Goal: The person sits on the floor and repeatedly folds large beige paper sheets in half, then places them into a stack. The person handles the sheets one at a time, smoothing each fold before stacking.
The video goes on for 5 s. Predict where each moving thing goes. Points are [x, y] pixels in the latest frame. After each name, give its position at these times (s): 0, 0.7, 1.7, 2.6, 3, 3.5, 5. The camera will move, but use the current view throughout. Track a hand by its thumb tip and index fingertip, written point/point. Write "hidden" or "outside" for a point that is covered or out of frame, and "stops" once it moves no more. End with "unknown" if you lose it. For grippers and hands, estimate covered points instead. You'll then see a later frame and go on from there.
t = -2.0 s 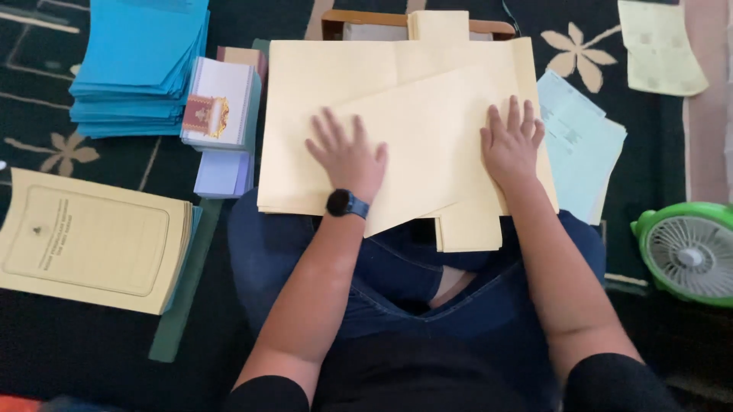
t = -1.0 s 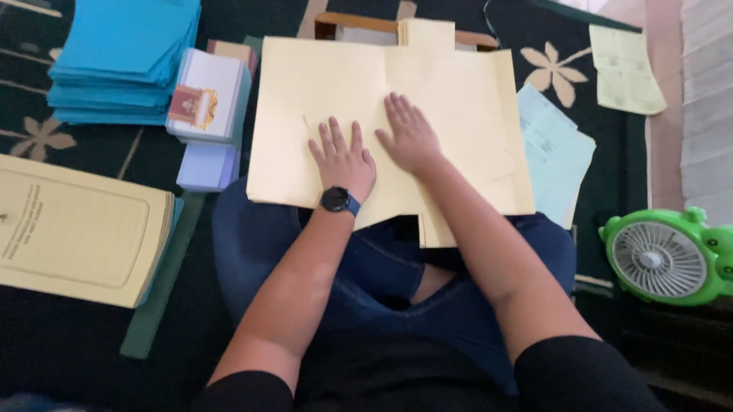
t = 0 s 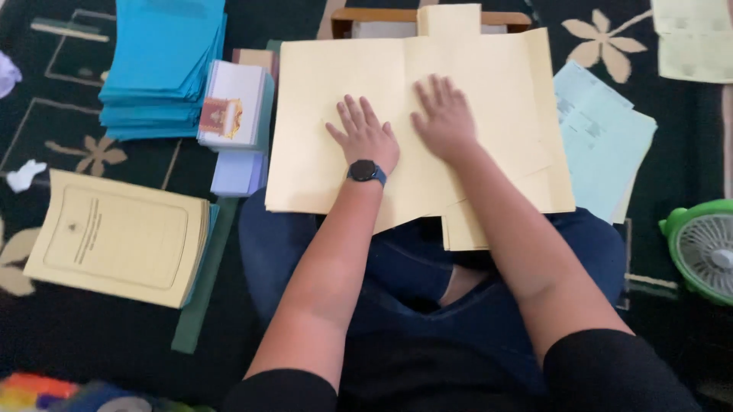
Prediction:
beige paper folder: [441, 137] [437, 143] [432, 145] [440, 87] [316, 118] [116, 214] [121, 245]
left hand: [387, 124]/[363, 101] [409, 227]/[405, 177] [405, 229]/[407, 179] [365, 171]/[372, 177] [292, 220]/[283, 231] [139, 317]/[130, 312] [182, 294]/[135, 302]
right hand: [419, 115]/[423, 85] [491, 159]/[496, 142] outside [498, 169]/[511, 150] [423, 164]/[429, 149] [132, 167]/[108, 164] [161, 209]/[140, 195]

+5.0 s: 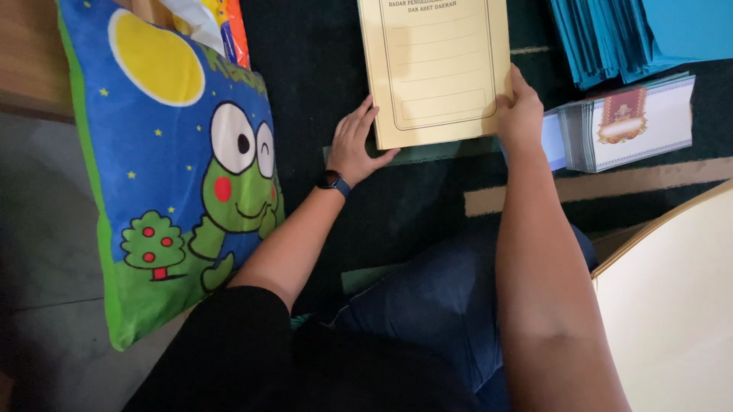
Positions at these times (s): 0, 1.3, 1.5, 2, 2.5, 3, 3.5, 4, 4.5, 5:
beige paper folder: [676, 315] [676, 315] [676, 315] [676, 315] [646, 336] [640, 329] [642, 324] [641, 325] [652, 320] [660, 305]
left hand: [397, 150]/[377, 106] [396, 158]/[385, 118] [402, 171]/[406, 147] outside outside outside outside outside outside outside
right hand: [504, 98]/[513, 63] [551, 170]/[605, 137] [678, 408]/[701, 400] outside outside outside outside outside outside outside

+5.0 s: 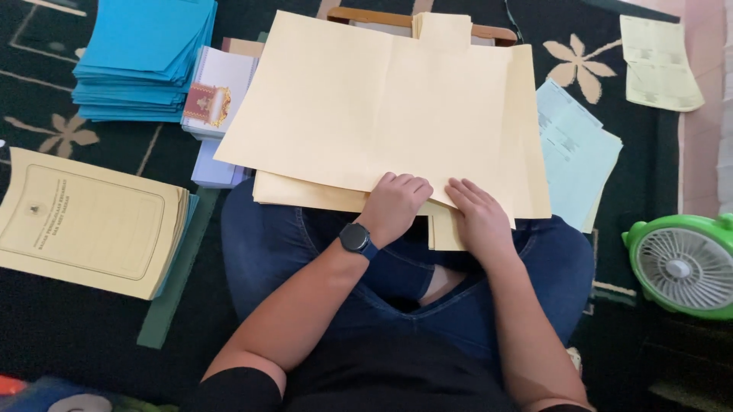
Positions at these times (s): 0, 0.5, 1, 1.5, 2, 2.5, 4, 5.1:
beige paper folder: [384, 112] [369, 111] [351, 107] [344, 111] [343, 114] [355, 109] [410, 137] [409, 136]
left hand: [425, 195]/[426, 196] [426, 195]/[433, 193] [425, 197]/[440, 194] [427, 208]/[438, 212] [418, 210]/[443, 211] [439, 208]/[457, 200] [363, 123]/[361, 76] [353, 121]/[328, 100]
right hand: [454, 206]/[446, 189] [490, 207]/[488, 183] [474, 198]/[474, 178] [451, 175]/[461, 149] [463, 91]/[475, 69] [457, 138]/[464, 116] [472, 116]/[485, 94] [389, 103]/[399, 77]

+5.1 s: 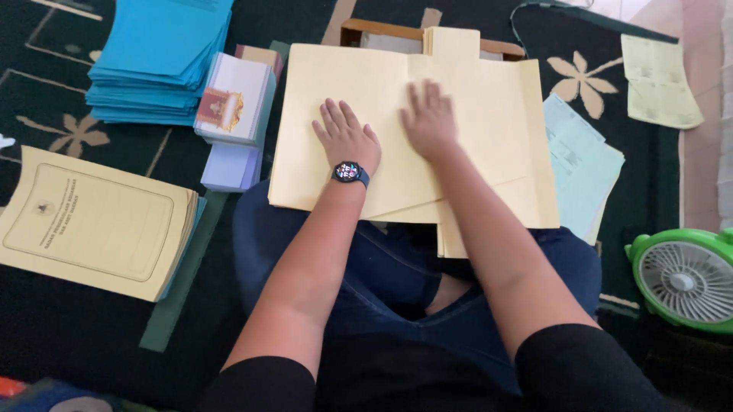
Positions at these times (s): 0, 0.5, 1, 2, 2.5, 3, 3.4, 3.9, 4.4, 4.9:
beige paper folder: [418, 143] [414, 148] [419, 146] [406, 86] [174, 137] [94, 220] [110, 225] [104, 228] [110, 224] [100, 225]
left hand: [366, 127]/[342, 105] [365, 128]/[342, 108] [394, 220]/[384, 173] [324, 194]/[327, 193] [140, 260]/[150, 249] [134, 304]/[101, 303] [161, 291]/[116, 291] [155, 291]/[115, 292] [158, 290]/[122, 293] [166, 288]/[117, 289]
right hand: [402, 110]/[412, 85] [461, 132]/[485, 109] [482, 161]/[509, 141] [469, 189]/[470, 177] [281, 147]/[283, 151] [140, 183]/[132, 185] [157, 187]/[156, 187] [159, 202]/[145, 172] [204, 208]/[176, 172] [183, 211]/[165, 160]

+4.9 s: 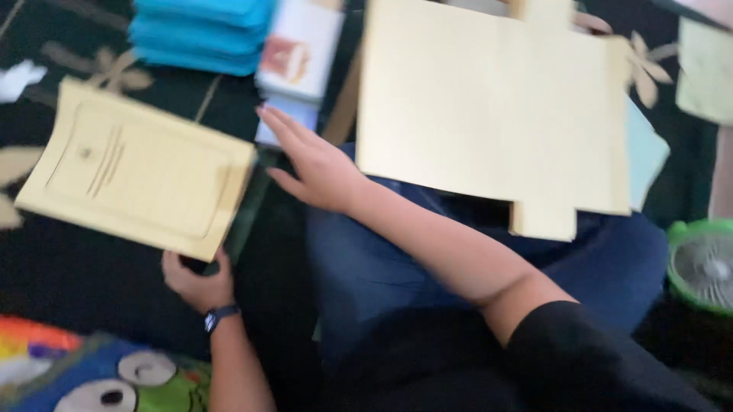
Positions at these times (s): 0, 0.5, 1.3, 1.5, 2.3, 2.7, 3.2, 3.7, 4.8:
beige paper folder: [495, 109] [495, 109] [481, 123] [478, 118] [471, 112] [472, 112] [472, 112] [473, 112] [479, 109]
left hand: [221, 249]/[174, 247] [527, 214]/[529, 199] [544, 225]/[551, 195] [556, 202]/[543, 199] [517, 191]/[531, 181] [539, 205]/[533, 178] [538, 209]/[532, 181] [538, 204]/[534, 185] [539, 199]/[541, 183]
right hand: [269, 171]/[261, 112] [559, 254]/[571, 223] [574, 235]/[585, 209] [580, 206]/[586, 205] [568, 177]/[579, 150] [569, 171]/[589, 146] [588, 169]/[616, 148] [578, 213]/[580, 178] [570, 218]/[575, 183]

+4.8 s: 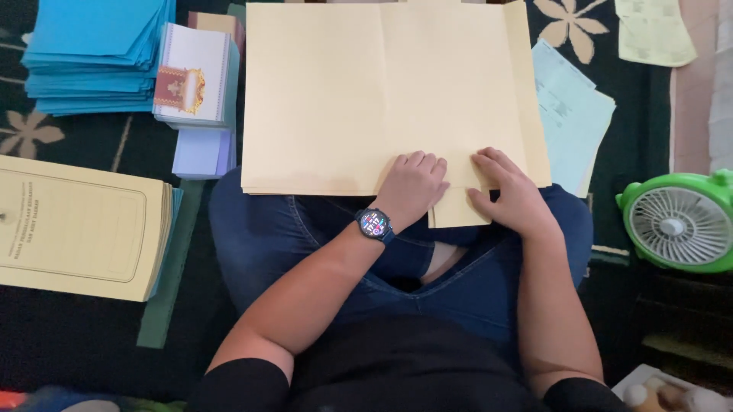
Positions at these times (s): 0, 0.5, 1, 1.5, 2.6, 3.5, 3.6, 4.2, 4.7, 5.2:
beige paper folder: [392, 98] [387, 94] [379, 89] [356, 71] [357, 80] [358, 76] [359, 77] [435, 148] [427, 129] [401, 115]
left hand: [445, 182]/[442, 165] [447, 190]/[449, 162] [440, 179]/[448, 167] [409, 164]/[424, 146] [438, 199]/[463, 188] [430, 196]/[463, 184] [443, 194]/[464, 182] [434, 260]/[458, 269] [297, 121]/[298, 95] [307, 90]/[295, 85]
right hand: [470, 197]/[473, 159] [488, 152]/[479, 147] [452, 190]/[454, 162] [493, 165]/[506, 142] [465, 142]/[476, 116] [474, 86]/[486, 60] [473, 105]/[481, 86] [541, 170]/[557, 144] [528, 114]/[534, 104] [489, 102]/[502, 85]

